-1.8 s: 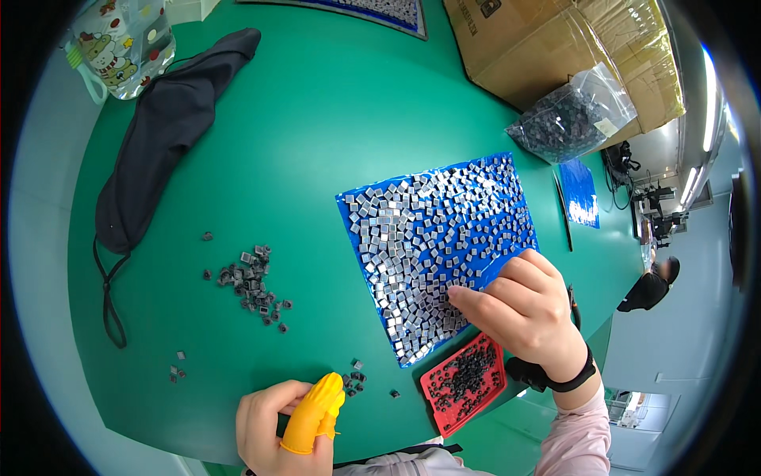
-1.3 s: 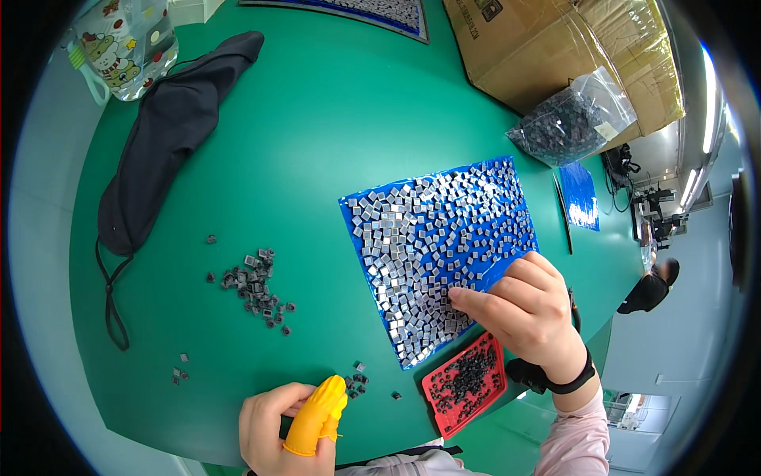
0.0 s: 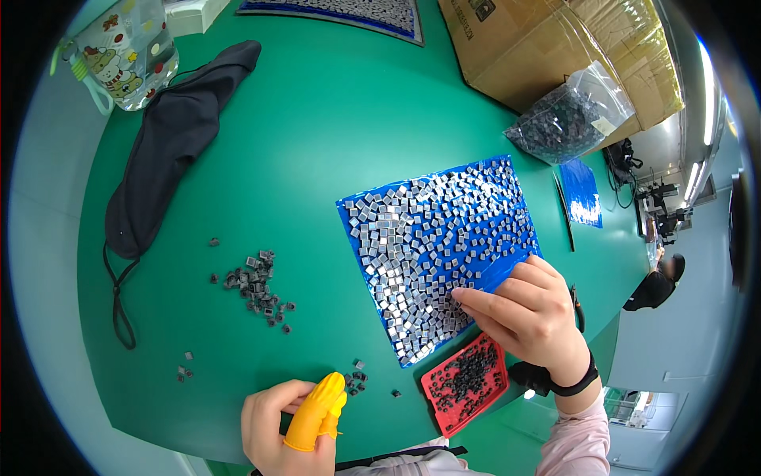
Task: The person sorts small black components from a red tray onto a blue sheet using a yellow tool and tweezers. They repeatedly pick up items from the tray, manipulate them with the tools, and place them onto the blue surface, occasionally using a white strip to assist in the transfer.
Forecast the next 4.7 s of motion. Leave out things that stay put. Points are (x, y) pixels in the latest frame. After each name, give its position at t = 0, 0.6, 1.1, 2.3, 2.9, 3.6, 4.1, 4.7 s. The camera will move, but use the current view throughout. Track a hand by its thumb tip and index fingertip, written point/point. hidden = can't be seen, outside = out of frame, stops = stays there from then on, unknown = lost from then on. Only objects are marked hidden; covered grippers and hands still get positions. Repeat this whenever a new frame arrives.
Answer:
black and orange cutting pliers: (577, 306) (577, 306) (577, 306) (577, 306) (586, 321) (505, 414) (504, 416) (511, 413)
left hand: (341, 402)/(327, 390) (340, 399)/(323, 386) (338, 399)/(325, 383) (286, 390)/(279, 383) (425, 440)/(418, 420) (420, 434)/(391, 398) (420, 438)/(398, 405) (439, 433)/(434, 415)
right hand: (474, 310)/(464, 294) (471, 310)/(463, 292) (470, 312)/(458, 295) (561, 332)/(583, 304) (581, 332)/(583, 321) (471, 436)/(492, 395) (469, 441)/(488, 394) (474, 432)/(501, 395)

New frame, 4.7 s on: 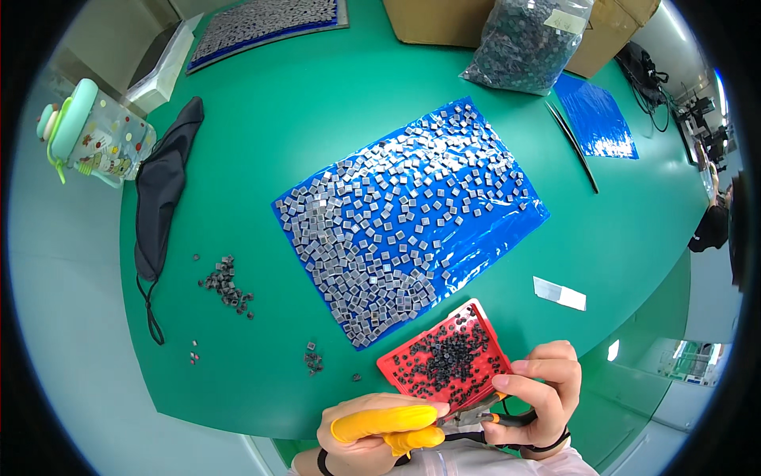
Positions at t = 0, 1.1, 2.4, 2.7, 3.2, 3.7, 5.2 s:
black and orange cutting pliers: (490, 411) (497, 412) (490, 417) (491, 417) (494, 414) (495, 415) (611, 271)
left hand: (416, 421)/(413, 402) (423, 431)/(428, 408) (422, 426)/(416, 415) (420, 420)/(419, 409) (427, 422)/(426, 402) (434, 420)/(433, 400) (436, 421)/(443, 405)
right hand: (465, 424)/(496, 384) (473, 427)/(506, 385) (468, 430)/(496, 391) (472, 431)/(500, 392) (474, 430)/(504, 387) (477, 428)/(502, 386) (591, 308)/(631, 269)

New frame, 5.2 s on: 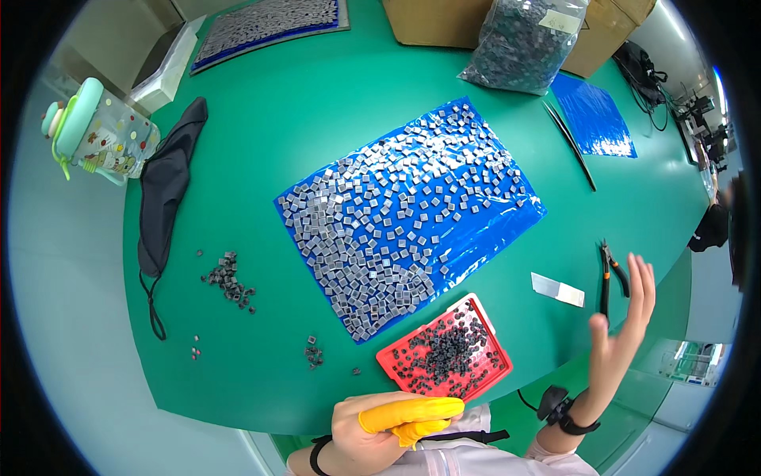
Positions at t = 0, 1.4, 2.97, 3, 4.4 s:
left hand: (434, 416)/(441, 401) (420, 437)/(422, 422) (329, 375)/(310, 369) (329, 375)/(310, 369) (313, 394)/(294, 386)
right hand: (588, 304)/(628, 265) (440, 438)/(426, 445) (444, 277)/(430, 262) (444, 277)/(430, 262) (480, 271)/(449, 251)

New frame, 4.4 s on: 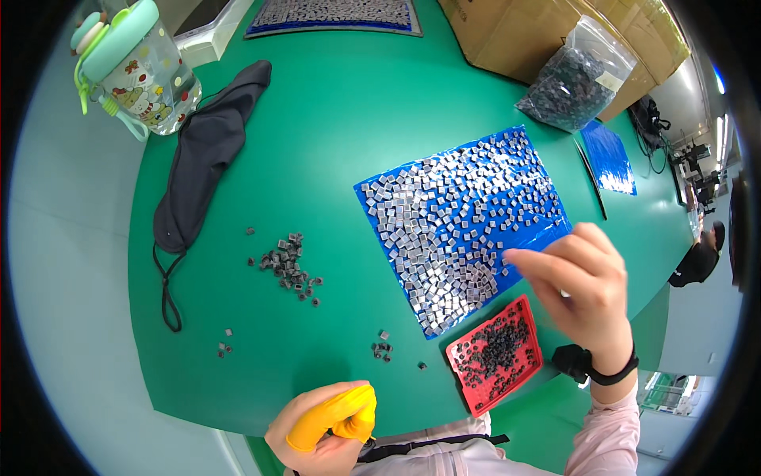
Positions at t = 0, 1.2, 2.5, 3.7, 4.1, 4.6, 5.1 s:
black and orange cutting pliers: hidden (574, 376) (533, 403) (533, 410) (537, 407) (536, 404) (542, 401)
small black square component: hidden (489, 397) (488, 417) (494, 430) (486, 427) stops
left hand: (371, 395)/(357, 388) (474, 402)/(457, 362) (488, 415)/(487, 402) (475, 437)/(466, 419) (480, 422)/(465, 407) (470, 419)/(458, 412) (471, 415)/(461, 405)
right hand: (534, 276)/(520, 256) (555, 394)/(570, 356) (509, 425)/(529, 386) (507, 432)/(526, 394) (509, 428)/(531, 390) (511, 425)/(529, 388) (517, 423)/(535, 386)

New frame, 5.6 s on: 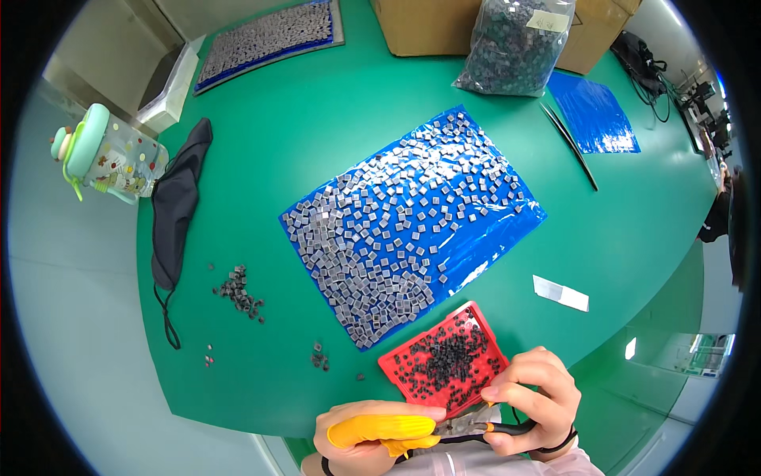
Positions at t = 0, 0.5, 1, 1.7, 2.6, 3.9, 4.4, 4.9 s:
black and orange cutting pliers: (485, 419) (500, 387) (613, 270) (609, 260) (609, 260) (609, 260) (625, 261) (532, 403)
small black square component: (438, 431) (419, 423) hidden hidden hidden hidden hidden hidden
left hand: (421, 422)/(414, 411) (394, 404)/(403, 403) (399, 420)/(391, 409) (444, 438)/(439, 397) (360, 395)/(339, 381) (347, 415)/(334, 402) (384, 425)/(382, 422) (431, 421)/(421, 393)
right hand: (473, 433)/(486, 395) (496, 406)/(515, 366) (610, 287)/(627, 258) (454, 423)/(458, 417) (482, 349)/(473, 341) (606, 271)/(615, 238) (629, 281)/(638, 256) (517, 423)/(541, 374)

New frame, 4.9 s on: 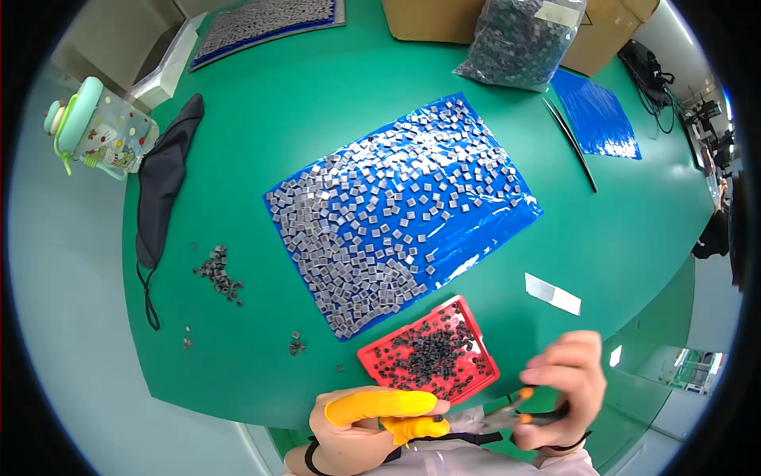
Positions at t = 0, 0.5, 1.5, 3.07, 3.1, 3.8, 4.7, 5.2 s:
black and orange cutting pliers: (521, 408) (496, 397) (476, 419) (546, 337) (564, 327) (599, 284) stops
small black square component: (438, 418) (443, 414) (425, 437) hidden hidden (457, 439) hidden hidden
left hand: (413, 419)/(404, 389) (415, 417)/(411, 390) (416, 439)/(422, 421) (397, 426)/(395, 406) (400, 424)/(397, 405) (436, 433)/(443, 421) (391, 442)/(393, 430) (310, 365)/(294, 356)
right hand: (503, 426)/(530, 377) (486, 413)/(502, 375) (452, 438)/(485, 400) (543, 354)/(565, 311) (555, 346)/(576, 303) (462, 446)/(462, 442) (410, 458)/(396, 453) (460, 289)/(455, 276)

